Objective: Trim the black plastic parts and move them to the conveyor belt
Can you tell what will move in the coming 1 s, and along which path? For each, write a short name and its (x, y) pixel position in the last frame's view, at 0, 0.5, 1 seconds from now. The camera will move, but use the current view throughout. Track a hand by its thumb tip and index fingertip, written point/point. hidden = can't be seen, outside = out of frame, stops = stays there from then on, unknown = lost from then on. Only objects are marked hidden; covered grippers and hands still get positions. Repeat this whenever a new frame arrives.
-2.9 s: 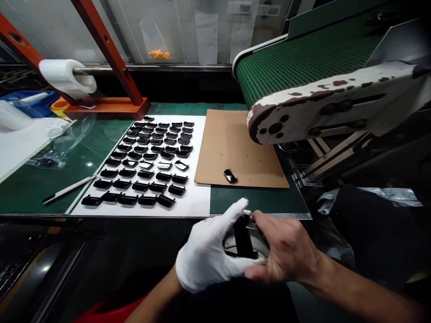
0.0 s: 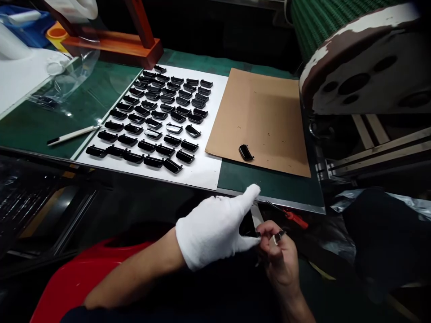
left hand: (257, 236)/(257, 186) (274, 263)/(272, 198) (277, 269)/(275, 198)

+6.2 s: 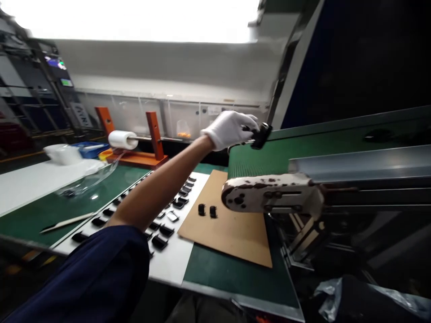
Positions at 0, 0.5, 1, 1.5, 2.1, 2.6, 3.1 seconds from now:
glossy black plastic part: (257, 139) outside (178, 316) outside outside (183, 319) outside
glossy black plastic part: (265, 133) outside (216, 316) (220, 321) outside outside outside
left hand: (247, 138)/(253, 133) outside/(192, 317) outside/(202, 287) outside/(209, 283) outside/(194, 288) outside/(191, 277) outside/(191, 291)

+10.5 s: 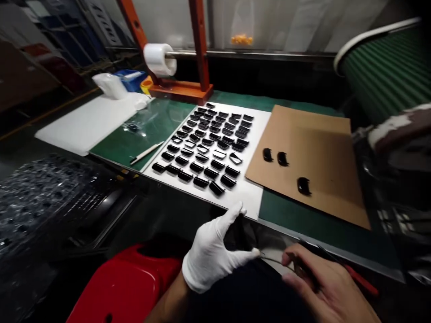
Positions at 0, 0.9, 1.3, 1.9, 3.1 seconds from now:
glossy black plastic part: (240, 233) (288, 275) (285, 273) (286, 273) (281, 259)
left hand: (257, 253)/(243, 200) (310, 313)/(300, 233) (310, 307)/(295, 233) (313, 307)/(290, 234) (299, 277)/(286, 221)

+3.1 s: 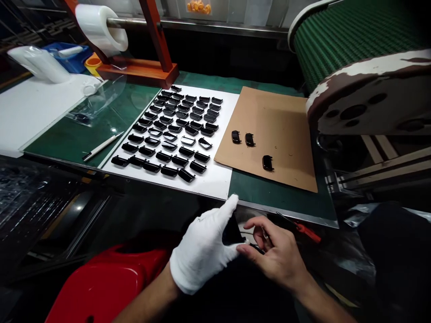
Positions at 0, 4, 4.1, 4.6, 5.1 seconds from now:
glossy black plastic part: (232, 231) (261, 141) stops
glossy black plastic part: (268, 163) (241, 227) (239, 222) (240, 234) (247, 242)
thin metal trimming knife: (261, 242) (275, 239) (269, 227) hidden hidden
left hand: (248, 243)/(237, 196) (257, 246)/(252, 195) (256, 250)/(249, 194) (257, 265)/(245, 199) (262, 270)/(251, 203)
right hand: (238, 249)/(245, 233) (265, 231)/(252, 231) (272, 226)/(255, 223) (244, 269)/(260, 240) (243, 277)/(260, 240)

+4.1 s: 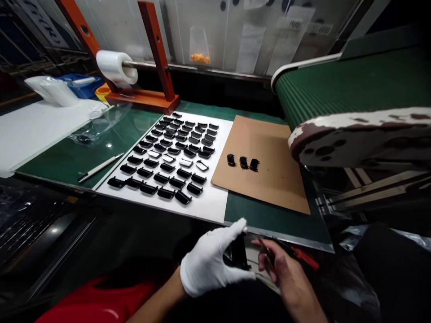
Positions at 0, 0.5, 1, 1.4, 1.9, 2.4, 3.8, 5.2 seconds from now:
glossy black plastic part: (238, 251) (239, 264) (245, 273) (248, 273) (249, 270) (246, 264) (239, 262) (240, 263)
left hand: (255, 283)/(246, 221) (257, 301)/(242, 226) (262, 307)/(249, 231) (266, 299)/(248, 231) (266, 293)/(248, 232) (265, 288)/(244, 230) (258, 287)/(239, 221) (257, 285)/(240, 223)
right hand: (270, 255)/(254, 251) (244, 306)/(259, 272) (243, 316)/(259, 271) (248, 312)/(262, 268) (250, 308)/(263, 271) (250, 301)/(262, 277) (244, 318)/(260, 265) (248, 308)/(253, 269)

